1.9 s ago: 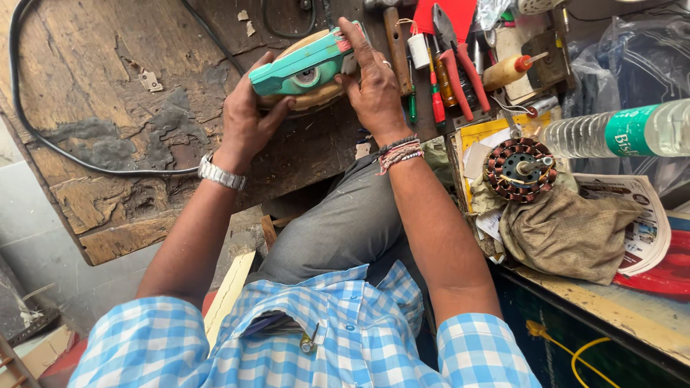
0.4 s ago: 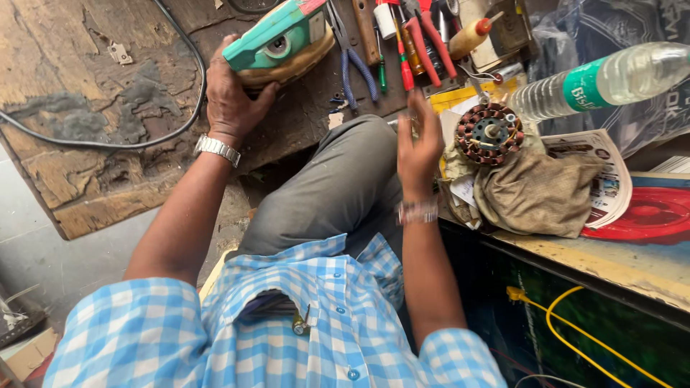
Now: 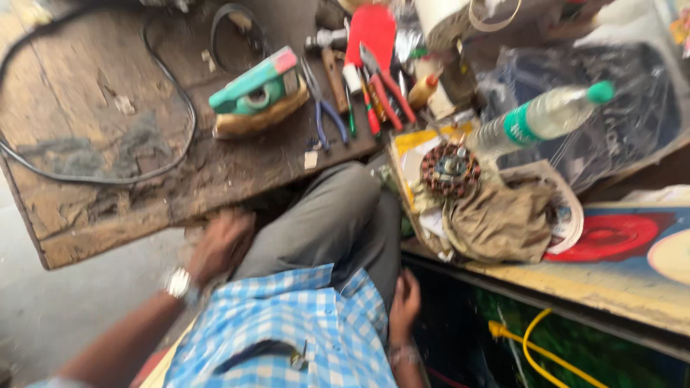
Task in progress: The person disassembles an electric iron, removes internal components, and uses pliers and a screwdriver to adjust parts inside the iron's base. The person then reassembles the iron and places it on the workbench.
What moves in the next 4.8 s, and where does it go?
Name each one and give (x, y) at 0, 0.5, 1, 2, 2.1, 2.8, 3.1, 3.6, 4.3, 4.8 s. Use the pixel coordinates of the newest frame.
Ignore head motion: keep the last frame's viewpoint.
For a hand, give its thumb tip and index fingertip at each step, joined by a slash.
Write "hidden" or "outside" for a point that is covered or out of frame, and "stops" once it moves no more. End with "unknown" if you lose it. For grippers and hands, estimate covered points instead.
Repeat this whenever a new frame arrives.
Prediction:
teal and cream electric iron: (259, 97) (259, 97) (259, 97) (259, 97) (259, 97) (279, 86) (279, 87) (275, 86) (283, 91) (282, 90)
left hand: (244, 232)/(247, 216) (213, 288)/(211, 287) (207, 254)/(204, 257) (227, 141)/(213, 124) (242, 110)/(214, 80) (258, 108)/(240, 63) (262, 110)/(243, 59) (262, 98)/(244, 58) (261, 93)/(237, 56) (260, 95)/(239, 60)
right hand: (402, 277)/(407, 267) (369, 255)/(370, 254) (345, 234)/(346, 239) (378, 225)/(383, 230) (347, 183)/(349, 176) (286, 76)/(308, 48) (299, 80)/(313, 45) (328, 117)/(335, 105) (329, 67)/(335, 64) (278, 79)/(280, 73)

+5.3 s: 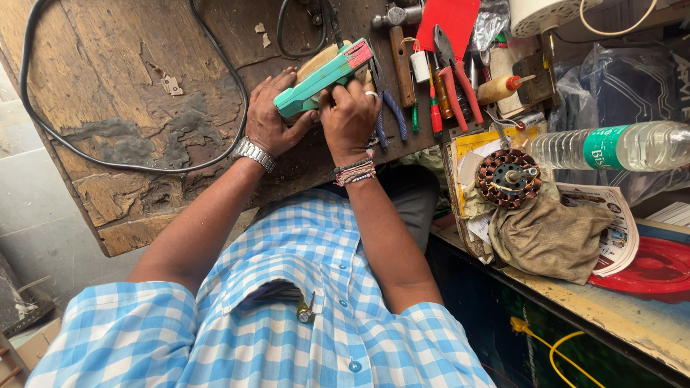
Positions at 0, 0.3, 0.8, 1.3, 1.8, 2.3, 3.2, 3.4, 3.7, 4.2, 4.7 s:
left hand: (315, 116)/(293, 75) (314, 115)/(294, 75) (314, 115)/(295, 78) (316, 117)/(295, 74) (315, 114)/(297, 72) (315, 111)/(292, 66) (307, 111)/(277, 61) (306, 108)/(274, 60) (305, 110)/(275, 61) (304, 115)/(279, 62) (305, 115)/(273, 60)
right hand: (320, 91)/(333, 101) (323, 94)/(333, 103) (329, 107)/(330, 105) (340, 104)/(339, 96) (380, 121)/(397, 100) (386, 119)/(401, 106) (387, 145)/(392, 134) (368, 160)/(383, 141) (359, 158)/(381, 145) (375, 146)/(387, 141) (408, 139)/(419, 131)

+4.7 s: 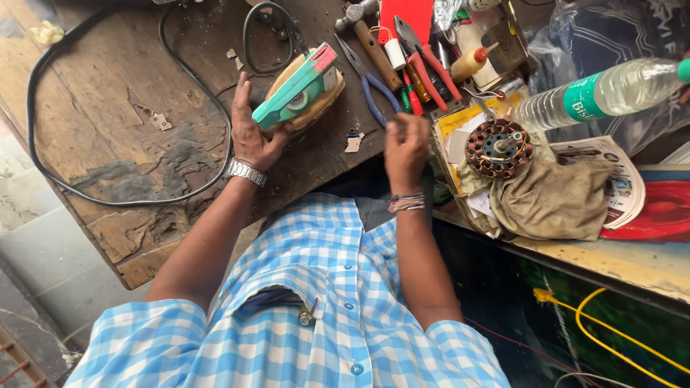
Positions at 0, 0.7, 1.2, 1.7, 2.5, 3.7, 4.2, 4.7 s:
teal and cream electric iron: (299, 93) (298, 89) (294, 78) (292, 100) (290, 99) (283, 96) (286, 96) (289, 107)
red-handled screwdriver with yellow neck: (410, 87) (430, 102) (467, 98) (331, 99) (323, 85) (314, 87) stops
left hand: (284, 123)/(243, 78) (284, 125)/(225, 75) (277, 121)/(210, 76) (291, 93)/(297, 83) (282, 93)/(298, 74) (301, 107)/(311, 80) (302, 103)/(303, 91) (296, 102)/(305, 91)
right hand: (389, 126)/(397, 116) (435, 119)/(445, 115) (504, 112)/(519, 99) (335, 102)/(355, 72) (318, 85)/(340, 64) (314, 86)/(324, 64) (302, 104)/(313, 61) (235, 21)/outside

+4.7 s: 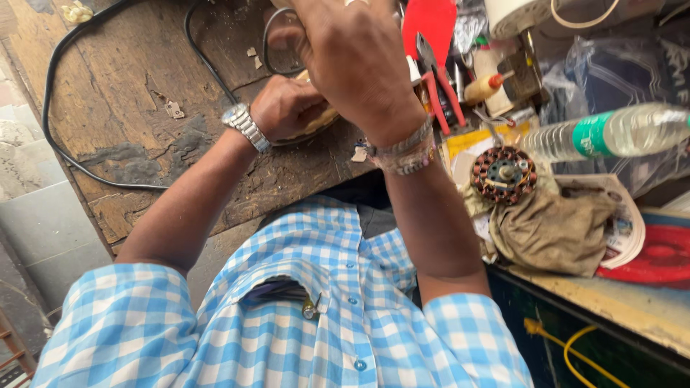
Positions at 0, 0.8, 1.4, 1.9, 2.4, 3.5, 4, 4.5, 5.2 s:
teal and cream electric iron: (310, 111) (307, 105) (314, 95) (304, 101) (299, 99) (315, 105) (314, 98) stops
red-handled screwdriver with yellow neck: (339, 92) (340, 87) (334, 68) (354, 67) hidden (446, 56) (418, 65) stops
left hand: (318, 107)/(329, 97) (325, 100)/(331, 84) (340, 103)/(347, 58) (370, 84)/(360, 76) (354, 89)/(357, 83) (305, 143)/(272, 96) (307, 135)/(282, 91) (306, 141)/(280, 99) (289, 154)/(269, 109)
right hand: (281, 25)/outside (338, 85)/(339, 51) (321, 72)/(330, 55) (331, 71)/(349, 26) unknown

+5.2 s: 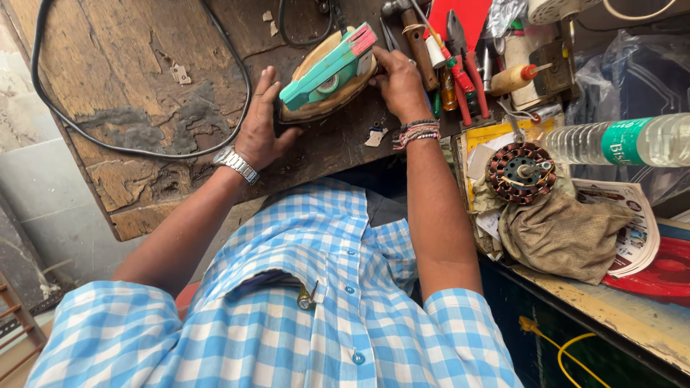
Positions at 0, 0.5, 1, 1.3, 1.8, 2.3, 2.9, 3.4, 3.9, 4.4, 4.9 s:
left hand: (298, 131)/(281, 80) (295, 124)/(283, 86) (301, 117)/(272, 60) (311, 115)/(283, 55) (315, 111)/(290, 59) (315, 105)/(291, 54) (310, 103)/(288, 51) (309, 107)/(285, 55) (308, 108)/(281, 55) stops
right hand: (382, 79)/(372, 47) (377, 80)/(374, 45) (389, 118)/(392, 109) (371, 123)/(375, 118) (352, 100)/(357, 92) (363, 113)/(366, 104) (475, 160)/(473, 165) (404, 162)/(404, 182) (312, 110)/(343, 81) (317, 110)/(351, 83) (320, 109)/(354, 83)

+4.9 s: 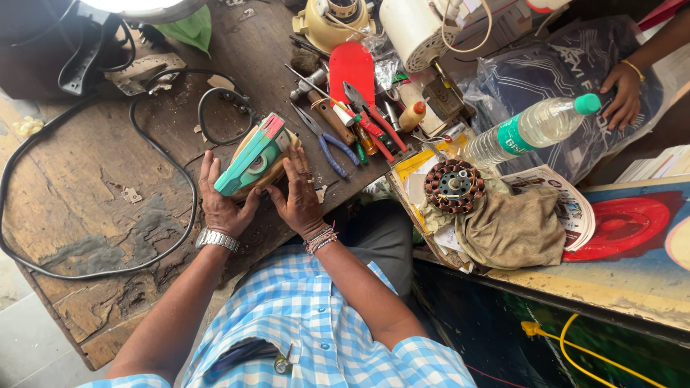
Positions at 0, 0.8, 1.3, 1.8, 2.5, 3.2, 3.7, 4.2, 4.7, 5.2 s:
red-handled screwdriver with yellow neck: (349, 112) (349, 112) (349, 112) (339, 103) (353, 105) (330, 122) (320, 123) (315, 125) (287, 102) (236, 117)
left hand: (256, 189)/(218, 159) (255, 190)/(216, 157) (255, 194)/(211, 158) (256, 194)/(200, 161) (256, 195)/(201, 164) (260, 191)/(209, 157) (261, 191)/(211, 156) (253, 193)/(202, 160) (245, 139)/(230, 107) (253, 132)/(250, 130)
right hand: (266, 188)/(285, 159) (267, 183)/(286, 155) (371, 105)/(338, 93) (345, 109)/(352, 94) (362, 121)/(372, 108) (322, 130)/(330, 93) (314, 133)/(321, 100) (313, 137)/(315, 102) (295, 104)/(313, 79) (219, 105)/(229, 98)

